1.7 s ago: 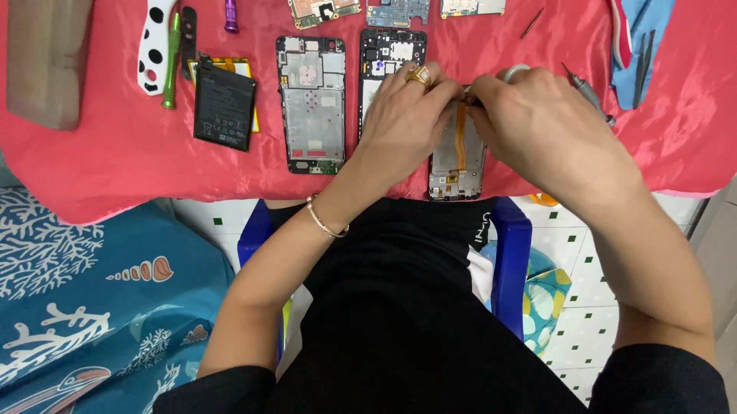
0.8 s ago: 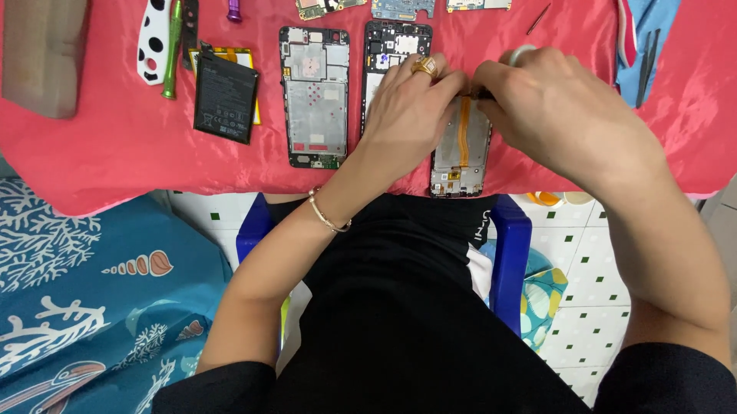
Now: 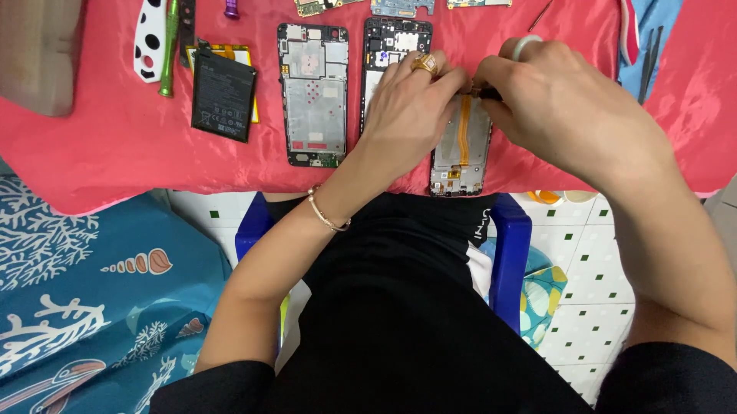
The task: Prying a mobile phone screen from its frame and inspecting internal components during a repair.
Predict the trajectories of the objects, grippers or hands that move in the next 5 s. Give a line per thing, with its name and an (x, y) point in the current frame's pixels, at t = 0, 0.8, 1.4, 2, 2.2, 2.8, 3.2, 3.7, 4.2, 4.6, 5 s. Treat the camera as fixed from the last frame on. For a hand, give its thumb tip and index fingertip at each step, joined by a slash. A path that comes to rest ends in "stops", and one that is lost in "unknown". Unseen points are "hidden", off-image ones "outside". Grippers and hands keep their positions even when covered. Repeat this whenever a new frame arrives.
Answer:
black precision screwdriver: (488, 93) (507, 101) (510, 118) (501, 134) (483, 139) (481, 139) (478, 139) (482, 143) (518, 87) (515, 87) (515, 80)
left hand: (450, 96)/(455, 87) (451, 100)/(458, 86) (440, 91)/(455, 90) (424, 111)/(459, 83) (435, 101)/(455, 80) (441, 87)/(462, 85) outside outside (402, 24)/outside (378, 133)/(386, 120) (401, 208)/(413, 202)
right hand: (491, 96)/(513, 102) (505, 104)/(497, 88) (514, 122)/(512, 104) (510, 139)/(506, 123) (500, 149)/(501, 124) (501, 147)/(506, 124) (503, 147)/(506, 126) (505, 149)/(505, 130) (547, 109)/(577, 72) (523, 115)/(547, 84) (515, 136)/(539, 110)

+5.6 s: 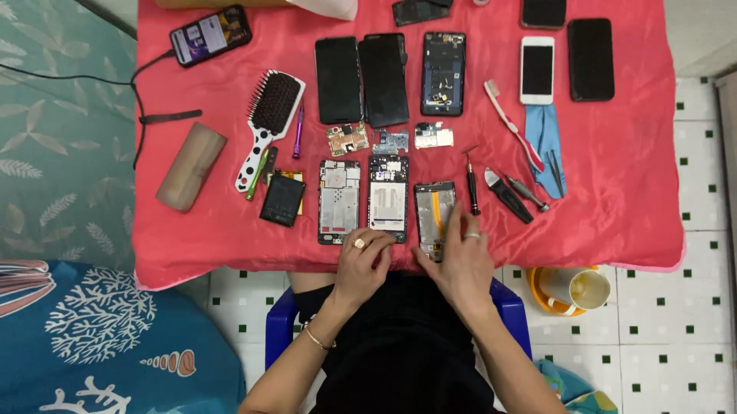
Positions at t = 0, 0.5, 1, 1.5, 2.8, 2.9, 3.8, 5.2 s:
phone screen assembly with orange flex cable: (435, 220) (444, 213) (441, 215) (448, 243) (442, 241) (442, 241) (454, 203) (454, 219)
left hand: (387, 245)/(394, 241) (393, 224)/(401, 220) (390, 199)/(394, 173) (401, 219)/(413, 197) (419, 209)/(413, 192) (423, 208)/(419, 192) (431, 175)/(430, 154) (419, 226)/(411, 200)
right hand: (414, 252)/(457, 202) (435, 224)/(459, 183) (456, 214)/(462, 186) (466, 248)/(477, 216) (462, 256)/(464, 229) (461, 255)/(462, 232) (472, 216)/(477, 189) (495, 214)/(484, 202)

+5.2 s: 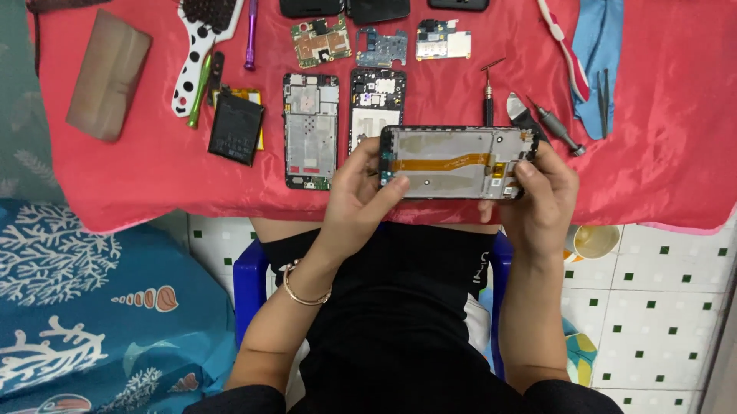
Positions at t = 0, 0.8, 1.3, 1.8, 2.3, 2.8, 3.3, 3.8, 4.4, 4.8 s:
phone screen assembly with orange flex cable: (458, 163) (450, 165) (511, 133) (513, 137) (533, 133) (507, 178) (478, 202) (479, 212) (482, 216) (480, 221)
small black plastic phone part: hidden (355, 146) (366, 158) (378, 124) outside hidden hidden hidden hidden hidden
left hand: (409, 179)/(401, 141) (415, 180)/(408, 143) (378, 179)/(360, 136) (372, 158)/(376, 143) outside (518, 31)/(527, 25) (484, 208)/(494, 174) (484, 208)/(492, 187) (475, 215)/(475, 199) (469, 219)/(470, 203)
right hand: (518, 166)/(505, 146) (512, 168)/(502, 154) (570, 143)/(566, 151) (583, 146)/(570, 131) (597, 146)/(590, 131) (580, 167)/(557, 154) (511, 190)/(520, 157) (511, 196)/(517, 164) (489, 213)/(495, 211) (487, 224)/(488, 220)

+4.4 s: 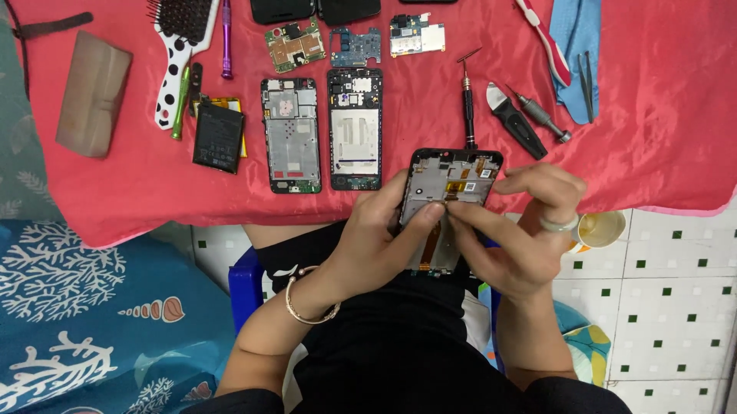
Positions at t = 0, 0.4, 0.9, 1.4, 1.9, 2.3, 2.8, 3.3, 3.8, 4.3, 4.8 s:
phone screen assembly with orange flex cable: (447, 209) (443, 215) (451, 218) (460, 225) (463, 226) (452, 212) (451, 214) (467, 212) (453, 211) (453, 217) (463, 228)
left hand: (437, 208)/(440, 192) (431, 213)/(434, 197) (439, 228)/(440, 202) (443, 236)/(462, 211) (443, 241)/(463, 213) (438, 231)/(434, 213) (443, 232)/(444, 200) (446, 233)/(462, 200) (442, 234)/(447, 193) (444, 238)/(449, 203) (445, 243)/(456, 213)
right hand: (454, 205)/(459, 204) (450, 217)/(449, 213) (460, 233)/(469, 229) (457, 231)/(474, 236) (459, 229)/(475, 237) (449, 221)/(475, 220) (462, 212)/(477, 213) (473, 202)/(474, 218) (461, 206)/(470, 217) (463, 210)/(474, 225) (475, 229)/(518, 201)

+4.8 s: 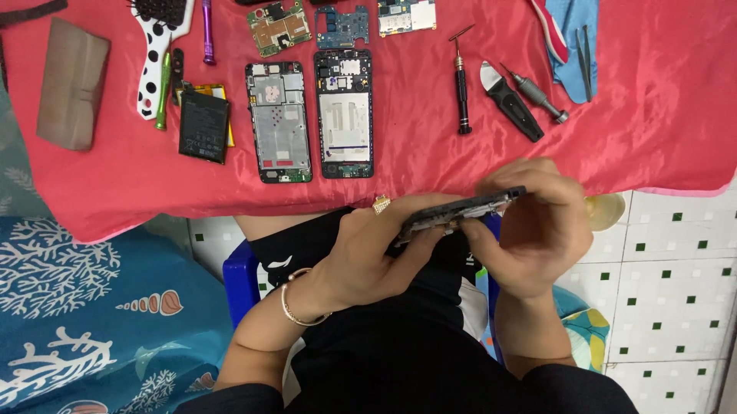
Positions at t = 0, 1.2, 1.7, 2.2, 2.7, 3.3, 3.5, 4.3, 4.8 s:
phone screen assembly with orange flex cable: (454, 215) (477, 256) (475, 314) (469, 355) (468, 354) (470, 353) (470, 355) (468, 350) (465, 341)
left hand: (435, 231)/(446, 199) (455, 230)/(471, 165) (473, 316)/(476, 306) (476, 375)/(465, 360) (472, 388)/(457, 370) (472, 387)/(459, 377) (470, 390)/(457, 376) (462, 380)/(456, 375) (461, 372)/(459, 358)
right hand: (466, 215)/(511, 185) (512, 226)/(492, 178) (501, 298)/(494, 234) (495, 344)/(506, 270) (495, 346)/(503, 272) (498, 341)/(507, 272) (497, 346)/(503, 275) (494, 343)/(506, 277) (499, 318)/(495, 251)

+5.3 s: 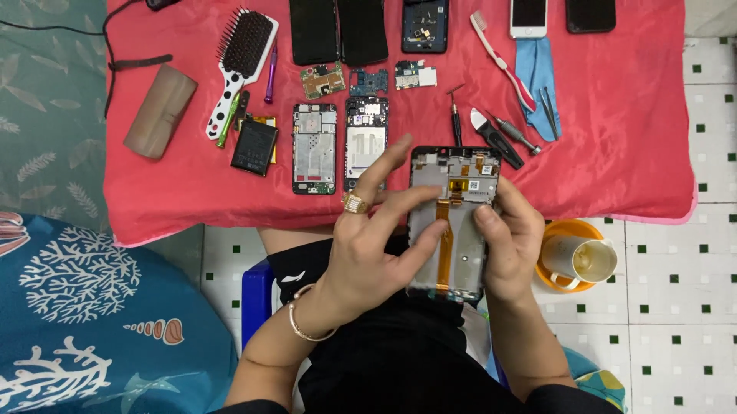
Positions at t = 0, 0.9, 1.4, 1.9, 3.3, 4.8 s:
phone screen assembly with orange flex cable: (450, 223) (414, 232) (403, 233) (403, 223) (417, 225) (405, 246)
left hand: (439, 219)/(436, 193) (416, 318)/(405, 211) (353, 268)/(429, 246) (342, 242)/(431, 257) (413, 301)/(397, 206) (397, 285)/(372, 194)
right hand: (482, 206)/(474, 173) (436, 266)/(444, 221) (419, 258)/(432, 223) (426, 233)/(443, 187) (440, 243)/(459, 220) (443, 255)/(456, 238)

